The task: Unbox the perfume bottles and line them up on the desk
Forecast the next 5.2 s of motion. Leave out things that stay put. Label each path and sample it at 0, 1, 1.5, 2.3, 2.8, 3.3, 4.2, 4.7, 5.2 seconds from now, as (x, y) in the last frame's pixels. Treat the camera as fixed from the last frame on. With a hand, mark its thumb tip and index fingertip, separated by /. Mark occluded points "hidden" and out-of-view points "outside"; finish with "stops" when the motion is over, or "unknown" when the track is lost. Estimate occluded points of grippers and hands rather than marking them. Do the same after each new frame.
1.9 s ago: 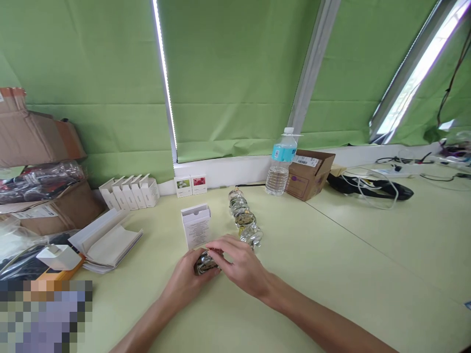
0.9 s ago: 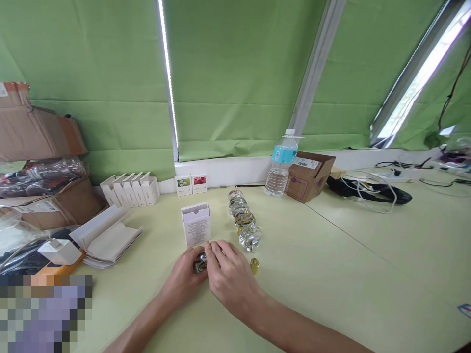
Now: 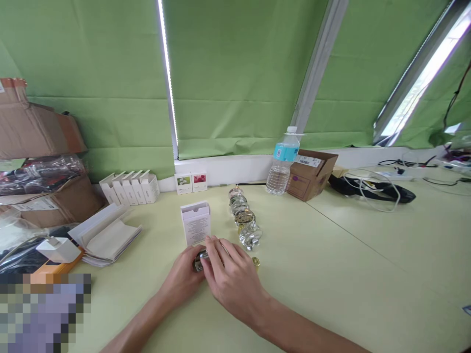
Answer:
glass perfume bottle: (200, 262) (208, 258) (208, 260) (202, 261) (203, 261) (207, 263) (204, 269) (227, 235) (222, 235)
gold bottle cap: (255, 263) (246, 254) (224, 236) (208, 249) (210, 249) (209, 248) (212, 253) (255, 233) (237, 228)
white perfume box with a picture: (197, 225) (197, 225) (197, 225) (197, 225) (197, 225) (197, 225) (196, 228) (209, 243) (218, 251)
left hand: (209, 265)/(218, 249) (215, 264)/(213, 259) (216, 264)/(213, 260) (214, 263)/(213, 259) (212, 264)/(211, 261) (196, 251)/(194, 241) (190, 227)/(188, 221) (203, 243)/(206, 248) (210, 251)/(211, 240)
right hand: (207, 261)/(205, 238) (249, 258)/(246, 265) (222, 242)/(217, 234) (212, 254)/(202, 244) (213, 258)/(204, 240) (213, 264)/(207, 250) (212, 273)/(212, 261) (236, 248)/(239, 228) (234, 244)/(231, 229)

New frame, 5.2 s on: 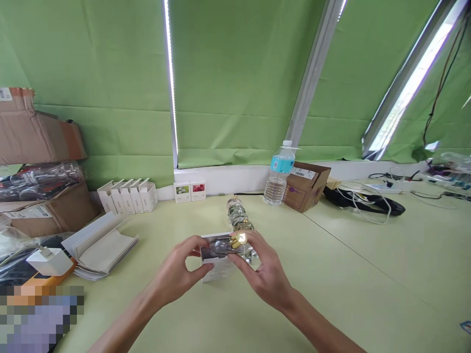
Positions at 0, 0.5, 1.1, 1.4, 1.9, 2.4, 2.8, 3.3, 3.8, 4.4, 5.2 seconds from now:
glass perfume bottle: (223, 246) (220, 258) (219, 257) (218, 259) (217, 260) (215, 261) (214, 261) (213, 260) (220, 252) (221, 250) hidden
gold bottle cap: (238, 239) (235, 252) (234, 251) (231, 252) (227, 256) (226, 258) (225, 256) (223, 253) (222, 251) (222, 249) hidden
left hand: (210, 263)/(211, 252) (219, 269)/(219, 252) (219, 269)/(217, 252) (219, 269)/(217, 253) (221, 270)/(219, 255) (220, 271)/(218, 255) (220, 271)/(218, 256) (218, 270)/(218, 255) (212, 263)/(205, 242) (211, 257)/(213, 256) (206, 251)/(212, 242)
right hand: (235, 256)/(232, 240) (231, 262)/(226, 249) (232, 256)/(227, 252) (230, 259)/(225, 256) (226, 261)/(221, 262) (227, 260)/(227, 264) (226, 264)/(224, 271) (224, 267)/(220, 269) (246, 244)/(241, 247) (238, 251)/(232, 243) (236, 248)/(228, 239)

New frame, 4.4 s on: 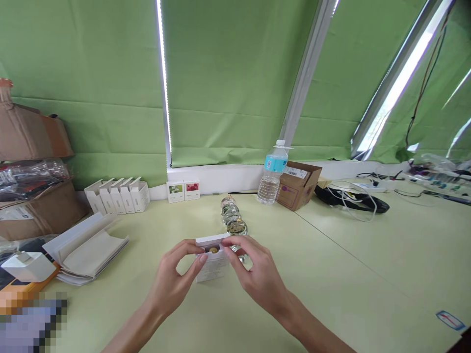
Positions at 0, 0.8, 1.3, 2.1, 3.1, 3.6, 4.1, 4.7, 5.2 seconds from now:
white perfume box with a picture: (213, 260) (212, 262) (212, 262) (204, 261) (185, 241) (178, 225) (177, 212) (177, 191) (178, 192)
left hand: (203, 258)/(205, 257) (198, 252)/(204, 242) (201, 255)/(208, 247) (197, 272)/(195, 237) (177, 244)/(184, 236) (152, 232)/(158, 229) (155, 231)/(161, 229) (157, 230)/(164, 231) (160, 231)/(166, 232)
right hand: (230, 251)/(224, 244) (228, 248)/(220, 239) (228, 251)/(218, 241) (205, 288)/(202, 246) (182, 268)/(179, 266) (173, 243)/(173, 243) (173, 227)/(172, 228) (171, 208)/(174, 204) (179, 207)/(181, 202)

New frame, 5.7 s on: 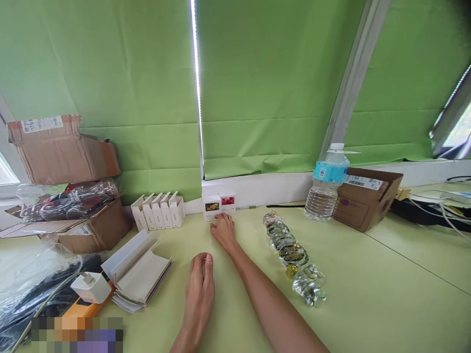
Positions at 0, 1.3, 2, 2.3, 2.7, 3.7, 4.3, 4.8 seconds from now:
white perfume box with printed text: (177, 210) (181, 213) (226, 263) (243, 273) (252, 277) (266, 296) stops
white cardboard insert: (138, 269) (138, 269) (138, 269) (138, 269) (138, 269) (142, 261) (159, 264) (240, 329)
left hand: (210, 258)/(214, 259) (187, 257)/(194, 252) (233, 279)/(226, 262) (237, 282)/(233, 271) (231, 272)/(227, 263) (144, 264)/(145, 262) (134, 263)/(133, 254) (211, 339)/(221, 317)
right hand: (214, 224)/(216, 217) (177, 228)/(175, 223) (225, 316)/(210, 282) outside outside outside outside outside/(244, 344)

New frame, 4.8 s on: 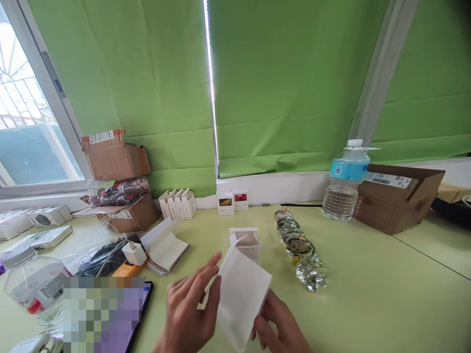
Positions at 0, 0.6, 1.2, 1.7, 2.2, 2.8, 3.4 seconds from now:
white perfume box with printed text: (246, 244) (246, 244) (246, 244) (246, 244) (258, 239) (260, 259) (262, 260)
white cardboard insert: (241, 294) (245, 279) (243, 290) (236, 302) (247, 282) (248, 221) (254, 223)
left hand: (214, 283)/(220, 268) (238, 282)/(233, 264) (242, 300)/(239, 287) (230, 254)/(229, 240) (242, 251)/(247, 245) (249, 255)/(247, 237) (250, 250)/(246, 245)
right hand: (252, 318)/(242, 302) (253, 298)/(248, 268) (251, 296)/(246, 274) (250, 323)/(249, 300) (260, 282)/(255, 276) (260, 218)/(257, 222) (263, 223)/(262, 222)

